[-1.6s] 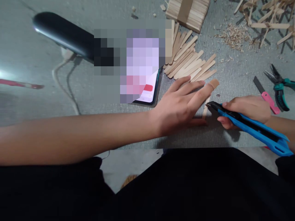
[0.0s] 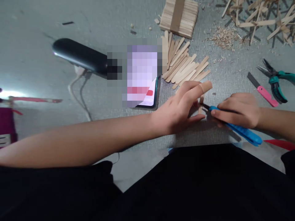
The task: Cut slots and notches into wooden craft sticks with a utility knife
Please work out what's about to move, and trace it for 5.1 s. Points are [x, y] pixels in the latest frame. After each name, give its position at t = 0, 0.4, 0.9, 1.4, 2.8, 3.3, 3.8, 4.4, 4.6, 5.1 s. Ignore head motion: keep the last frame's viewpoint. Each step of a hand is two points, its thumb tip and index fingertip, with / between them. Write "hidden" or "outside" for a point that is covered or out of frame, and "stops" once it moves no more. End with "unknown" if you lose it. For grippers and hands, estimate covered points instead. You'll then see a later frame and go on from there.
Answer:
blue utility knife: [233, 125] [233, 106] [226, 94] [223, 81] [223, 81] [223, 81] [223, 81] [223, 81] [223, 85] [240, 86]
wooden craft stick: [201, 107] [201, 104] [207, 99] [207, 92] [203, 93] [202, 93] [202, 93] [200, 91] [200, 94] [206, 119]
wooden craft stick: hidden hidden hidden hidden [208, 102] hidden hidden [203, 95] [200, 81] [200, 81]
left hand: [202, 112]/[211, 86] [200, 112]/[209, 86] [204, 109]/[204, 102] [205, 104]/[203, 100] [199, 96]/[204, 96] [199, 96]/[204, 96] [199, 96]/[204, 96] [196, 93]/[198, 86] [195, 98]/[198, 92] [202, 118]/[211, 121]
right hand: [216, 120]/[213, 116] [219, 99]/[216, 91] [233, 81]/[221, 76] [209, 75]/[211, 79] [222, 118]/[217, 123] unknown

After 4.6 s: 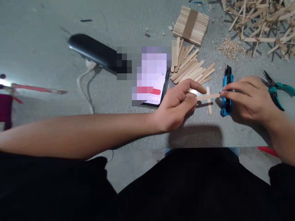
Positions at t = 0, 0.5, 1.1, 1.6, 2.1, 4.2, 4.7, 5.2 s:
blue utility knife: [227, 91] [242, 93] [263, 103] [250, 118] hidden hidden hidden [242, 124]
wooden craft stick: [206, 97] [208, 122] [204, 109] [204, 107] [204, 108] stops
left hand: [201, 101]/[204, 96] [205, 120]/[213, 124] [200, 107]/[207, 108] [199, 102]/[203, 106] [200, 102]/[205, 107] [199, 99]/[209, 101] [198, 100]/[207, 99] [198, 101]/[207, 97]
right hand: [231, 100]/[218, 97] [235, 92]/[234, 90] [240, 104]/[249, 97] [229, 108]/[227, 104] unknown

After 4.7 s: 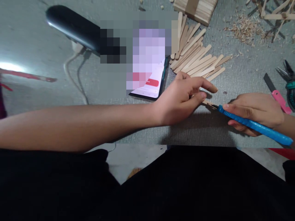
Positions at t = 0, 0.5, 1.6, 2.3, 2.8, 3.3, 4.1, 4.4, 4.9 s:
blue utility knife: hidden [252, 126] [246, 134] [248, 135] [247, 136] [246, 139] [245, 149] [244, 160] [244, 146]
wooden craft stick: [206, 104] [206, 104] [209, 107] [209, 107] [209, 109] [209, 108] [217, 113] [218, 119] [209, 106]
left hand: [203, 94]/[213, 93] [202, 95]/[213, 91] [203, 99]/[217, 89] [209, 102]/[217, 94] [207, 102]/[212, 96] [208, 105]/[217, 91] [206, 110]/[226, 106] [206, 111]/[226, 109] [204, 103]/[215, 86]

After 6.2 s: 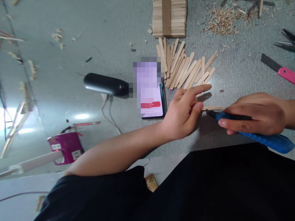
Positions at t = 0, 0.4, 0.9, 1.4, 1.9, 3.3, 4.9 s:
left hand: [203, 105]/[211, 88] [203, 105]/[211, 88] [204, 105]/[212, 89] [203, 106]/[212, 89] [204, 106]/[214, 89] [204, 109]/[210, 96] [198, 106]/[202, 96]
right hand: [234, 126]/[220, 128] [233, 125]/[221, 125] [234, 126]/[219, 127] [234, 126]/[220, 127] [230, 127]/[219, 125] [226, 120]/[232, 129] unknown

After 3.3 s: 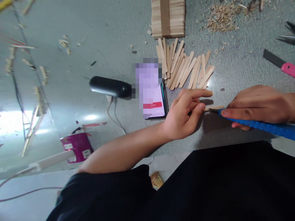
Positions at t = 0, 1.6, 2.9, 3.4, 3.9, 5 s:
blue utility knife: [254, 124] hidden [238, 121] [259, 118] [268, 127] [260, 118]
wooden craft stick: [210, 109] [211, 105] [203, 116] [213, 111] [212, 109] [210, 109]
left hand: [205, 108]/[210, 95] [198, 106]/[202, 96] [219, 126]/[212, 121] [200, 116]/[210, 117] [205, 103]/[192, 119] [204, 103]/[190, 120]

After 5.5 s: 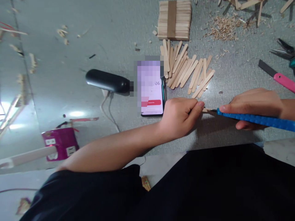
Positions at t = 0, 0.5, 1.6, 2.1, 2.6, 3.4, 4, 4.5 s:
blue utility knife: [254, 119] [253, 116] [253, 110] [256, 105] [256, 106] [256, 99] [253, 93] [251, 87]
wooden craft stick: [207, 110] [208, 111] [207, 108] [208, 107] [208, 108] [212, 106] [215, 106] [215, 106]
left hand: [204, 103]/[189, 120] [205, 103]/[188, 119] [203, 100]/[191, 118] [202, 99]/[195, 117] [200, 99]/[197, 116] [204, 99]/[200, 114] [209, 100]/[201, 116] [211, 102]/[202, 116]

